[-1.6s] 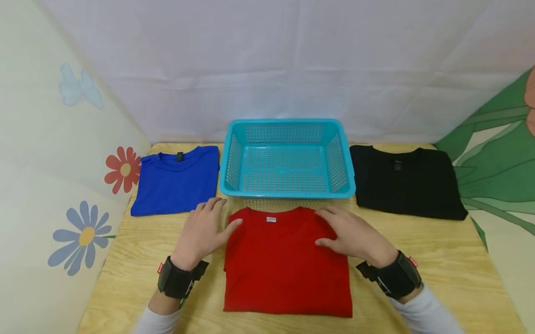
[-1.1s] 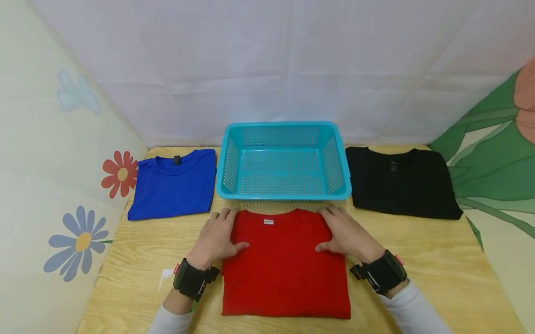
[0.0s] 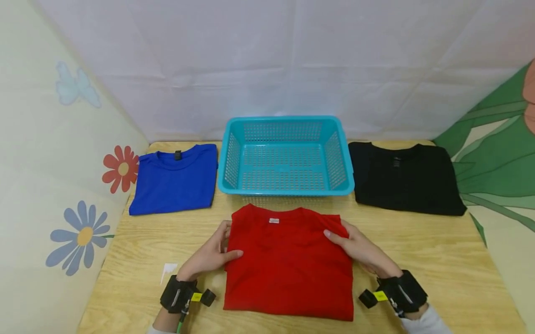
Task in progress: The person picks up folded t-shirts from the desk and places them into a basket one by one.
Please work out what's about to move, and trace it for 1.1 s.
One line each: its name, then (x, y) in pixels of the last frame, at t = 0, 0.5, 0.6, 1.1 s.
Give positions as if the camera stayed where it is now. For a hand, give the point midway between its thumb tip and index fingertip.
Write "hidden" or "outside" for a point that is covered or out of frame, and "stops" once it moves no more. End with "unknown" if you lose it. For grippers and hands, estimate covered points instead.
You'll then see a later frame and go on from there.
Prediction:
red folded t-shirt: (288, 262) (289, 263) (289, 261) (288, 235)
left hand: (253, 239) (253, 240) (252, 238) (242, 210)
right hand: (335, 225) (334, 244) (335, 242) (346, 214)

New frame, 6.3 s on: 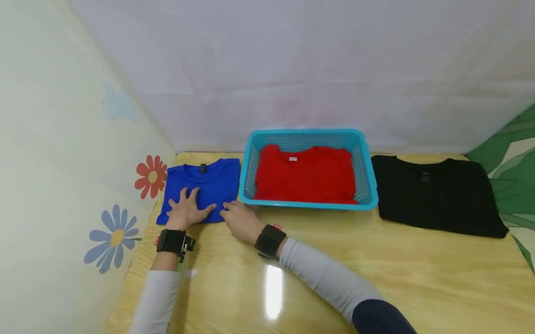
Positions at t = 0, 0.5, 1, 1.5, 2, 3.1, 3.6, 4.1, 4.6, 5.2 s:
blue folded t-shirt: (201, 191) (203, 205) (207, 221) (209, 232) (213, 244) (240, 258) (264, 258) (288, 259) (296, 263) (310, 272)
left hand: (216, 198) (219, 209) (224, 224) (226, 236) (229, 250) (249, 259) (265, 259) (271, 249) (271, 236) (276, 240)
right hand: (235, 218) (241, 231) (249, 250) (253, 265) (257, 280) (273, 289) (307, 289) (337, 293) (349, 300) (362, 270)

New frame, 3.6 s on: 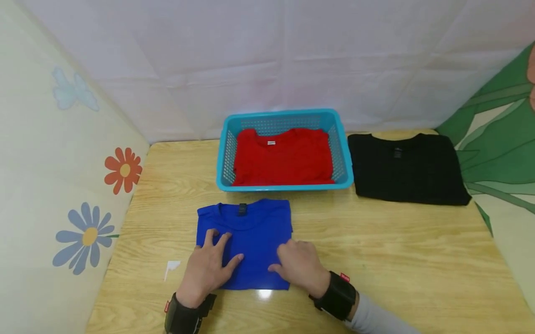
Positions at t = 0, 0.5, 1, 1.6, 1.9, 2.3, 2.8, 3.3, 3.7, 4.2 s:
blue folded t-shirt: (244, 245) (268, 244) (275, 247) (290, 254) (290, 254) (290, 254) (290, 256) (290, 255) (288, 247) (292, 225)
left hand: (247, 245) (252, 235) (251, 222) (256, 227) (257, 232) (261, 231) (265, 238) (264, 240) (256, 228) (253, 206)
right hand: (288, 271) (317, 271) (328, 277) (340, 248) (338, 233) (335, 237) (328, 236) (331, 227) (337, 220) (346, 197)

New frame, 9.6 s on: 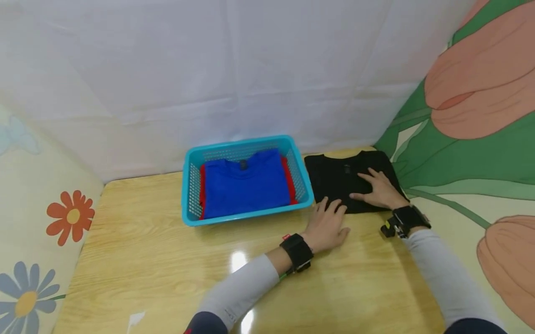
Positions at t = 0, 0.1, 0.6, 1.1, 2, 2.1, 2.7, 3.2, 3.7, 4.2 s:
black folded t-shirt: (353, 182) (353, 182) (353, 190) (355, 202) (358, 229) (357, 232) (348, 250) (325, 261) (300, 266) (276, 272)
left hand: (359, 217) (359, 216) (355, 229) (357, 246) (356, 253) (354, 250) (342, 259) (316, 268) (290, 274) (265, 280)
right hand: (367, 183) (367, 185) (367, 192) (368, 204) (370, 232) (370, 236) (361, 254) (338, 264) (319, 269) (300, 275)

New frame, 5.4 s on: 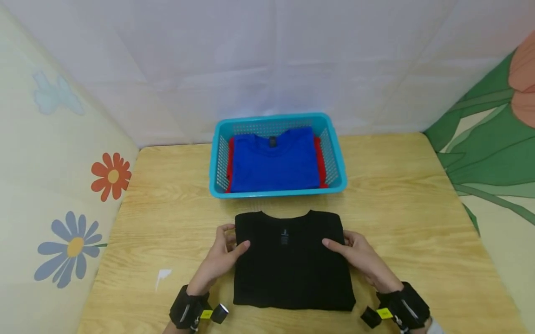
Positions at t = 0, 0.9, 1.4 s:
black folded t-shirt: (291, 261) (291, 262) (286, 209)
left hand: (253, 234) (255, 239) (243, 189)
right hand: (336, 236) (334, 225) (338, 178)

